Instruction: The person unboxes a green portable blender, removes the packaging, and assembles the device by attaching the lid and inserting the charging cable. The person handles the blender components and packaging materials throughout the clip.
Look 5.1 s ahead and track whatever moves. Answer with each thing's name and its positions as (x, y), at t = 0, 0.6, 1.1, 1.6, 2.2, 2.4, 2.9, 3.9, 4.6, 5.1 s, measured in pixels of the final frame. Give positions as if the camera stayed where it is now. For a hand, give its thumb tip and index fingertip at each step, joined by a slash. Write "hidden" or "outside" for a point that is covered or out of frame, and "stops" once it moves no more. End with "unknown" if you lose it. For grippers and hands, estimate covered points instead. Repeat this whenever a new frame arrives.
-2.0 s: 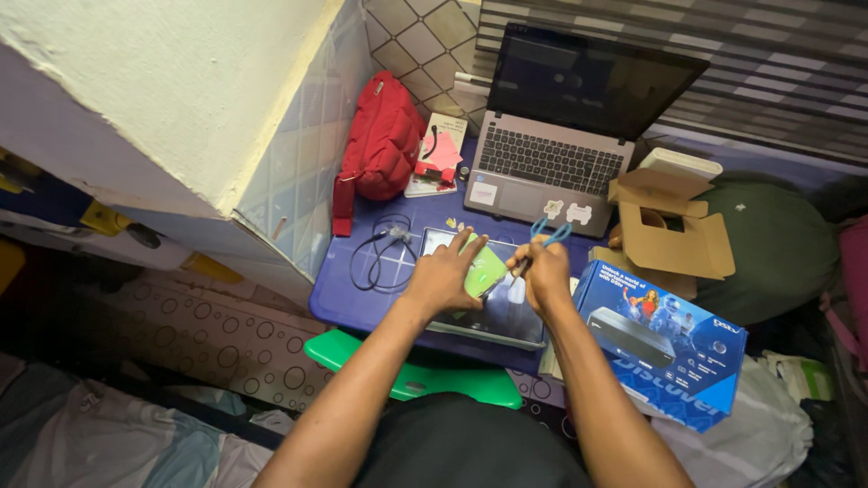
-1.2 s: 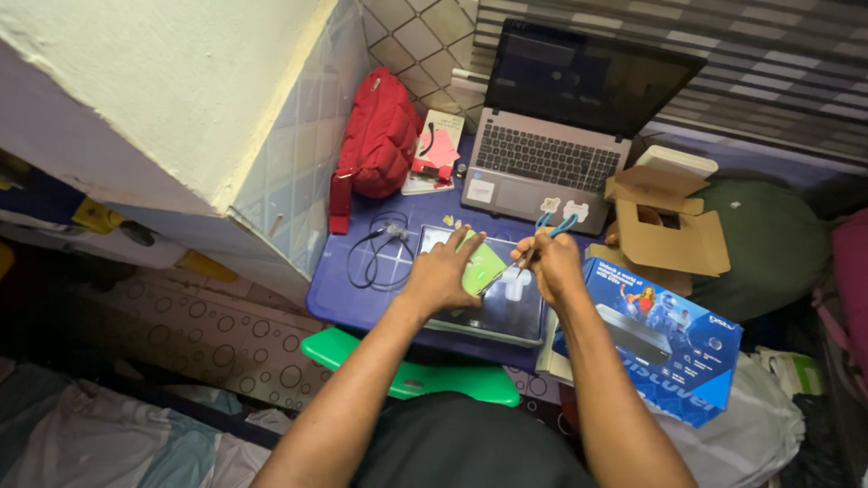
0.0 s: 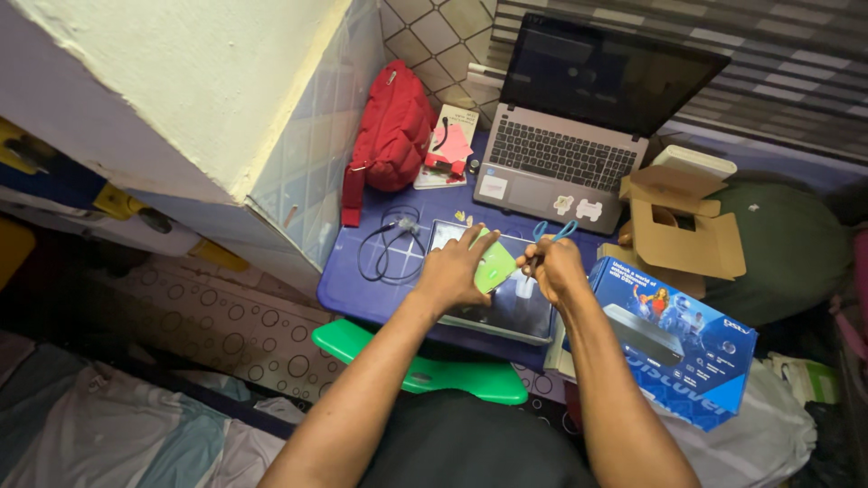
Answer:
blue-handled scissors: (541, 245) (549, 239) (553, 241) (571, 238) (548, 240) (548, 234) (542, 234) (542, 235) (551, 234) (536, 222)
left hand: (484, 305)/(496, 231) (486, 305)/(497, 232) (486, 302)/(493, 227) (493, 273)/(490, 243) (497, 252)/(492, 250) (489, 259)/(489, 241) (491, 260)/(493, 251) (479, 286)/(492, 268) (439, 266)/(446, 266) (452, 244)/(449, 237)
right hand: (538, 244)/(534, 246) (542, 241)/(540, 246) (551, 231)/(546, 241) (566, 244)/(561, 237) (539, 250)/(536, 242) (519, 252)/(524, 248) (507, 256)/(516, 248) (506, 253)/(518, 248) (512, 248)/(520, 246) (511, 240)/(508, 238)

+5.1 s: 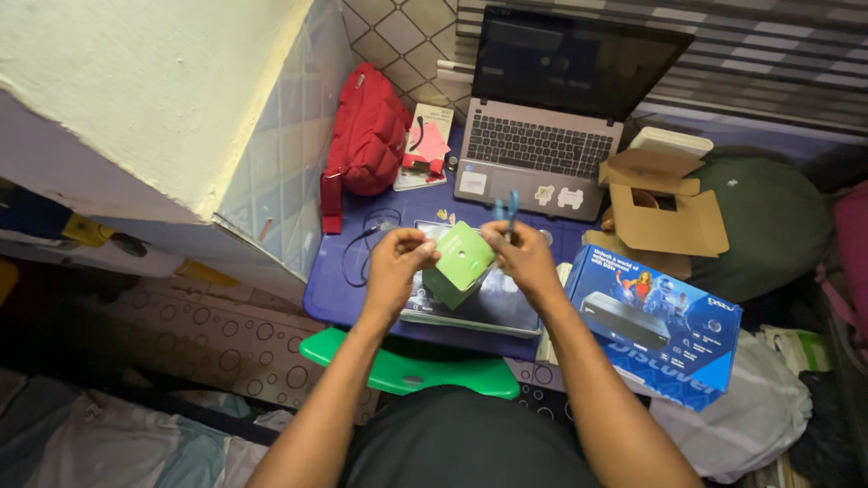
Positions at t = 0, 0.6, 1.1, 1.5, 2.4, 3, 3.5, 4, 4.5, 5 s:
blue-handled scissors: (509, 217) (455, 241) (521, 222) (554, 219) (555, 240) stops
left hand: (427, 245)/(425, 238) (435, 262)/(434, 244) (371, 214)/(371, 232) (382, 215)/(385, 209) (442, 276)/(472, 241) (454, 290)/(470, 239) (456, 287)/(471, 238) (453, 289)/(467, 238) (460, 283)/(464, 233) (463, 275)/(456, 251)
right hand: (487, 237)/(484, 235) (447, 263)/(446, 262) (500, 234)/(498, 236) (534, 236)/(540, 224) (473, 272)/(486, 258) (471, 280)/(479, 255) (465, 280)/(479, 256) (467, 278)/(478, 255) (479, 278)/(481, 261) (479, 275)/(487, 264)

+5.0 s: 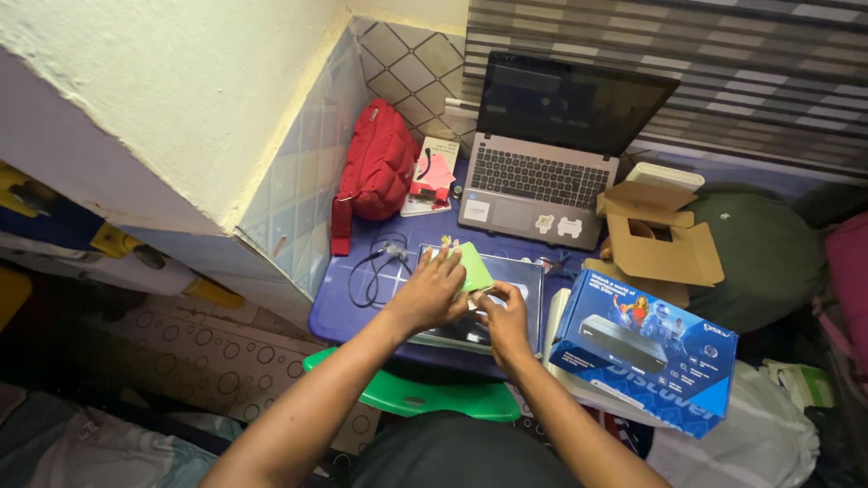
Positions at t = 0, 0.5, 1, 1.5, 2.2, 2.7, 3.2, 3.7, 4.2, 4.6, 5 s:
green cardboard blender box: (469, 277) (468, 281) (467, 278) (465, 285) (450, 283) (451, 286) (443, 287) (432, 283) (439, 286) (451, 276) (432, 270)
green blender motor lid: hidden hidden hidden hidden hidden (451, 276) (449, 274) (442, 272) (448, 249) (511, 201) (521, 239)
clear blender cup with handle: hidden hidden hidden hidden hidden hidden hidden hidden hidden (465, 234) (499, 266)
left hand: (465, 294)/(459, 270) (470, 301)/(461, 254) (476, 296)/(477, 256) (470, 276)/(476, 250) (449, 272)/(444, 256) (416, 276)/(428, 262) (423, 284)/(426, 256) (447, 315)/(412, 243) (450, 309)/(417, 243) (448, 312)/(416, 244) (426, 305)/(401, 243)
right hand: (480, 295)/(488, 285) (481, 288)/(485, 286) (484, 288)/(484, 285) (486, 288)/(485, 287) (458, 286)/(474, 266) (494, 270)/(493, 257) (462, 270)/(461, 252) (446, 300)/(455, 254) (437, 278)/(452, 227) (506, 209)/(525, 166) (511, 251)/(533, 212)

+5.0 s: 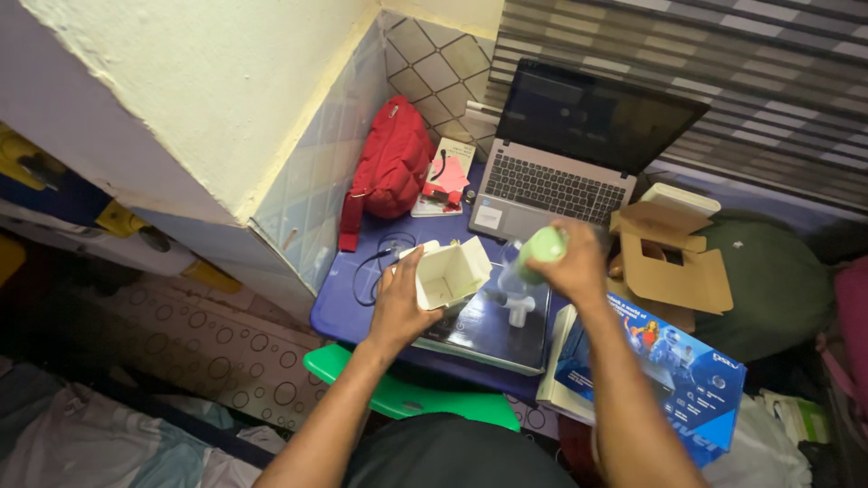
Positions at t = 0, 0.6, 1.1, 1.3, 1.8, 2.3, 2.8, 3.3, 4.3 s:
green cardboard blender box: (450, 277) (450, 277) (446, 285) (442, 285) (380, 277) (378, 269) stops
green blender motor lid: (542, 252) (520, 276) (531, 279) (531, 279) (531, 279) (531, 279) (531, 279) (534, 279) (515, 258)
clear blender cup with handle: (517, 278) (509, 303) (510, 303) (511, 303) (513, 303) (513, 303) (513, 303) (516, 302) (499, 317)
green straw: hidden hidden hidden hidden (527, 242) (499, 285) (469, 280) (454, 283) (465, 322)
left hand: (440, 312)/(421, 247) (440, 316)/(425, 252) (438, 323)/(432, 259) (437, 322)/(428, 262) (362, 270)/(336, 261) (406, 281)/(380, 252) (441, 240)/(456, 254) (461, 258)/(468, 262) (487, 255)/(500, 261)
right hand: (530, 263)/(556, 226) (501, 296)/(526, 248) (458, 271)/(464, 251) (460, 267)/(465, 262) (537, 242)/(544, 245) (532, 308)/(535, 301) (514, 325)/(514, 322) (512, 313)/(561, 276) (539, 261)/(507, 260)

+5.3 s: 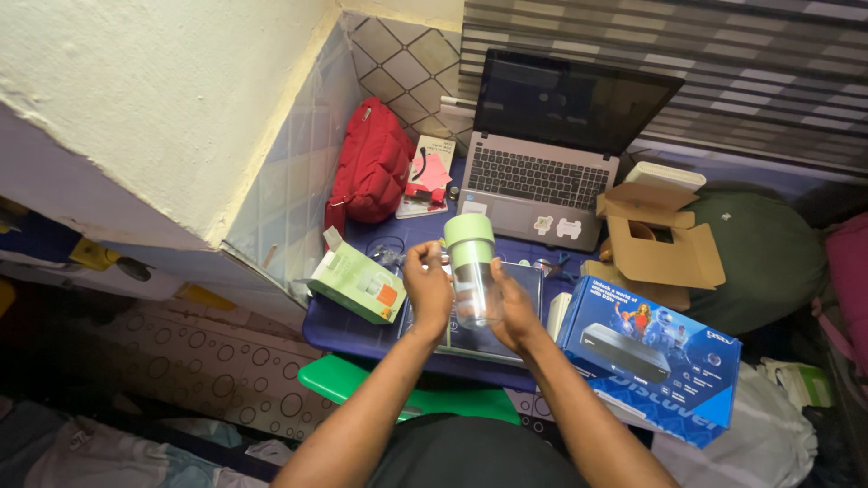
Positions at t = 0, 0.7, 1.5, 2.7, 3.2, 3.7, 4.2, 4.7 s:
green blender motor lid: (469, 240) (471, 259) (475, 265) (462, 274) (438, 251) (431, 246) (430, 243) (437, 255)
clear blender cup with handle: (475, 296) (471, 314) (474, 315) (472, 312) (489, 276) (496, 276) stops
left hand: (435, 246)/(439, 249) (490, 270)/(474, 227) (489, 272)/(473, 230) (479, 285)/(450, 245) (437, 222)/(429, 252) (402, 218)/(428, 244) (433, 234)/(422, 241) (443, 279)/(427, 223)
right hand: (498, 261)/(463, 266) (456, 314)/(472, 268) (464, 315)/(471, 274) (459, 322)/(480, 267) (478, 302)/(501, 254) (473, 303)/(497, 260) (517, 261)/(503, 251) (528, 257)/(506, 246)

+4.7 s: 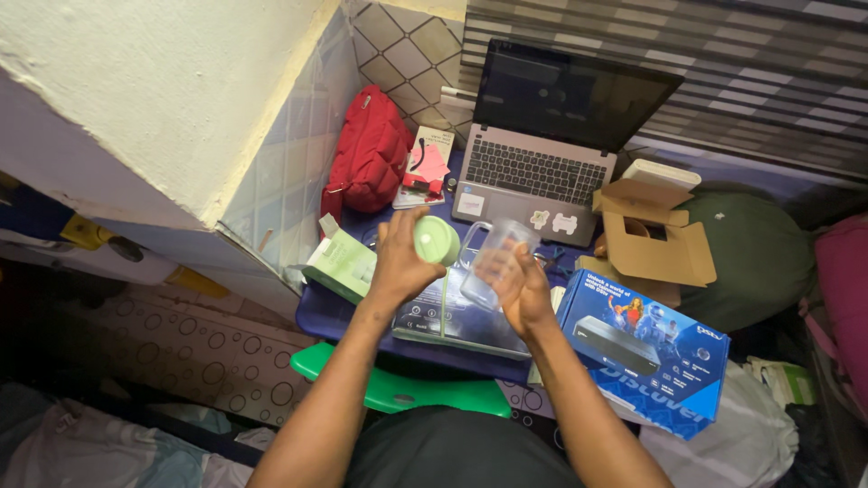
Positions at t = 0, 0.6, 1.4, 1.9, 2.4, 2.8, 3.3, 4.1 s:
green blender motor lid: (434, 241) (433, 250) (447, 235) (463, 245) (463, 228) (476, 231) (477, 230) (467, 241)
clear blender cup with handle: (498, 264) (509, 267) (465, 275) (471, 303) (470, 270) (482, 286) (483, 286) (478, 300)
left hand: (440, 267)/(425, 211) (440, 248)/(415, 222) (455, 231)/(433, 207) (456, 236)/(460, 214) (477, 212)/(460, 219) (483, 230)/(484, 195) (493, 223)/(481, 195) (479, 221)/(460, 189)
right hand: (525, 247)/(503, 237) (537, 250)/(504, 240) (438, 289)/(474, 249) (453, 278)/(466, 255) (442, 263)/(479, 232) (479, 257)/(472, 240) (478, 260)/(473, 236) (475, 268)/(465, 253)

